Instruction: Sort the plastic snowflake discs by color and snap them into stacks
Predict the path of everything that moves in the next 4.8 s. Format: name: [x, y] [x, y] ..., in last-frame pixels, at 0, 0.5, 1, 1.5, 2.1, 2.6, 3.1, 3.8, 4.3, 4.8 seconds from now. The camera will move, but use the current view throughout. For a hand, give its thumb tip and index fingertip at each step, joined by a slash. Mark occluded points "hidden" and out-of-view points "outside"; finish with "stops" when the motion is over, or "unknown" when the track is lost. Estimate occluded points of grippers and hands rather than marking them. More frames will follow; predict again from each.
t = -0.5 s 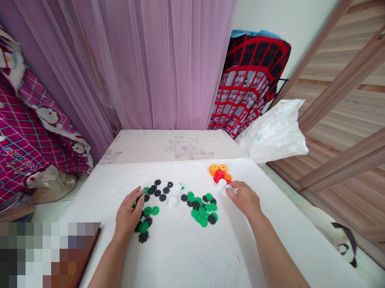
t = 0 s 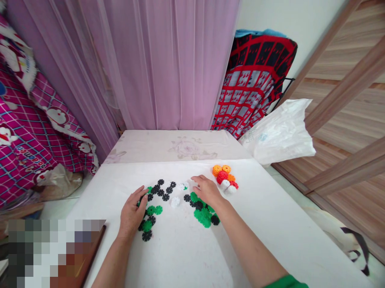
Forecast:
white snowflake disc: [187, 185] [191, 188] [234, 186] [233, 189] [232, 189] [232, 189] hidden hidden hidden hidden
white snowflake disc: [180, 187] [180, 187] [180, 187] [180, 187] [180, 187] [184, 187] [233, 188] stops
white snowflake disc: hidden hidden hidden hidden hidden hidden [184, 188] [184, 188] [184, 187] [203, 187]
right hand: [196, 188]/[190, 181] [193, 192]/[192, 188] [236, 189]/[236, 186] [234, 190]/[234, 186] [184, 190]/[180, 183] [184, 191]/[183, 184] [234, 190]/[236, 189] [235, 189]/[234, 190] [183, 191]/[183, 186] [202, 189]/[203, 185]

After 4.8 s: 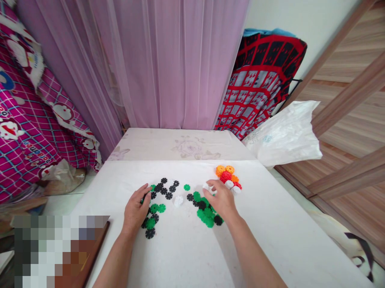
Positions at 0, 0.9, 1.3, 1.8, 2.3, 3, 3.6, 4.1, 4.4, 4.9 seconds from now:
white snowflake disc: [206, 186] [236, 189] [236, 190] [236, 190] hidden hidden hidden hidden hidden hidden
white snowflake disc: hidden hidden [180, 180] [173, 183] [231, 178] [229, 182] [229, 184] [229, 184] hidden hidden
white snowflake disc: hidden hidden hidden hidden hidden hidden [168, 183] [168, 181] [204, 171] [229, 181]
right hand: [206, 189]/[206, 184] [237, 188]/[238, 186] [182, 184]/[176, 178] [173, 186]/[173, 183] [231, 181]/[231, 178] [229, 180]/[227, 179] [167, 187]/[169, 181] [170, 183]/[170, 180] [202, 173]/[201, 170] [232, 182]/[231, 183]

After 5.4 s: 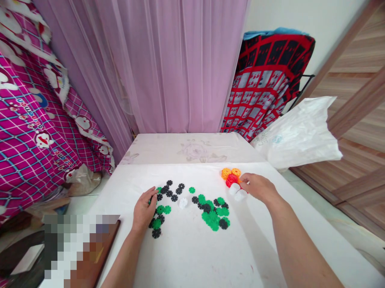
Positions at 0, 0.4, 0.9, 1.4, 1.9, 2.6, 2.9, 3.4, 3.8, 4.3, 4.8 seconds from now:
stack of white discs: [183, 202] [183, 202] [184, 203] [192, 196] [211, 178] [216, 176] [215, 177] [215, 177] [215, 176] [220, 181] [226, 184]
left hand: [155, 195]/[159, 191] [155, 195]/[159, 191] [155, 195]/[159, 192] [156, 195]/[159, 191] [156, 195]/[160, 192] [156, 195]/[160, 191] [156, 195]/[160, 192] [200, 184]/[200, 176] [210, 182]/[211, 171] [216, 185]/[215, 173] [221, 187]/[220, 175]
right hand: [242, 183]/[240, 183] [222, 194]/[216, 185] [186, 209]/[181, 186] [192, 201]/[191, 182] [212, 182]/[216, 169] [215, 181]/[223, 169] [209, 191]/[206, 193] [230, 204]/[225, 203] [252, 196]/[249, 193] [248, 196]/[246, 193] [246, 196]/[246, 192]

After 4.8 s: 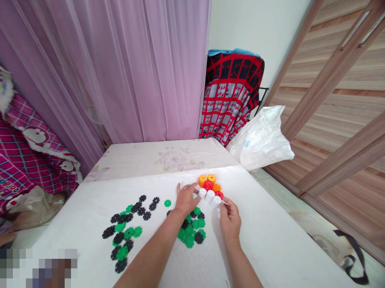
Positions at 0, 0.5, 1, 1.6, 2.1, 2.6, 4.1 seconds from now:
bunch of mostly black discs: [125, 224] [125, 224] [125, 224] [125, 224] [125, 224] [138, 222] [154, 202]
bunch of mostly green discs: [191, 227] [191, 227] [191, 227] [191, 227] [191, 227] [173, 218] [167, 201]
left hand: [199, 197]/[198, 183] [180, 196]/[185, 184] [120, 239]/[125, 224] [117, 243]/[121, 228] [120, 240]/[118, 225] [144, 216]/[135, 204] [162, 206]/[157, 192]
right hand: [222, 203]/[223, 199] [222, 203]/[223, 198] [223, 204]/[221, 196] [211, 200]/[219, 193] [218, 207]/[220, 199] [170, 216]/[175, 200] [167, 208]/[169, 193]

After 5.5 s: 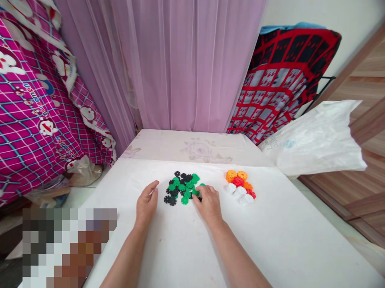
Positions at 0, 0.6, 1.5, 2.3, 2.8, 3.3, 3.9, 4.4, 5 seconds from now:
green snowflake disc: [196, 192] [198, 193] [185, 209] hidden hidden hidden hidden hidden hidden
green snowflake disc: hidden hidden [198, 193] [185, 208] [185, 208] [184, 208] [184, 208] hidden hidden
green snowflake disc: hidden hidden hidden hidden hidden [188, 194] [191, 193] [185, 207] [185, 208]
right hand: [196, 194]/[195, 191] [198, 197]/[197, 191] [198, 195]/[197, 193] [187, 210]/[185, 206] [189, 211]/[188, 207] [190, 203]/[190, 201] [192, 196]/[192, 193] [189, 211]/[186, 207] [192, 196]/[188, 198]

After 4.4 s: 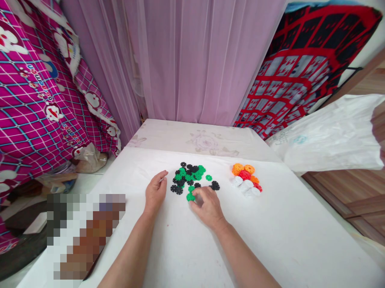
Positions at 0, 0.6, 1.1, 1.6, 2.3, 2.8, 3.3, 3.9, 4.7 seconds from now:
green snowflake disc: [191, 189] [191, 189] [192, 188] [199, 190] [190, 197] [191, 197] [192, 198] [192, 198] hidden
green snowflake disc: hidden hidden hidden hidden hidden hidden [198, 175] [199, 176] [196, 196]
right hand: [194, 200]/[192, 196] [197, 186]/[194, 188] [190, 188]/[194, 189] [199, 193]/[198, 191] [191, 202]/[190, 192] [192, 201]/[189, 192] [196, 191]/[196, 187] [199, 179]/[200, 176] [197, 200]/[196, 195]

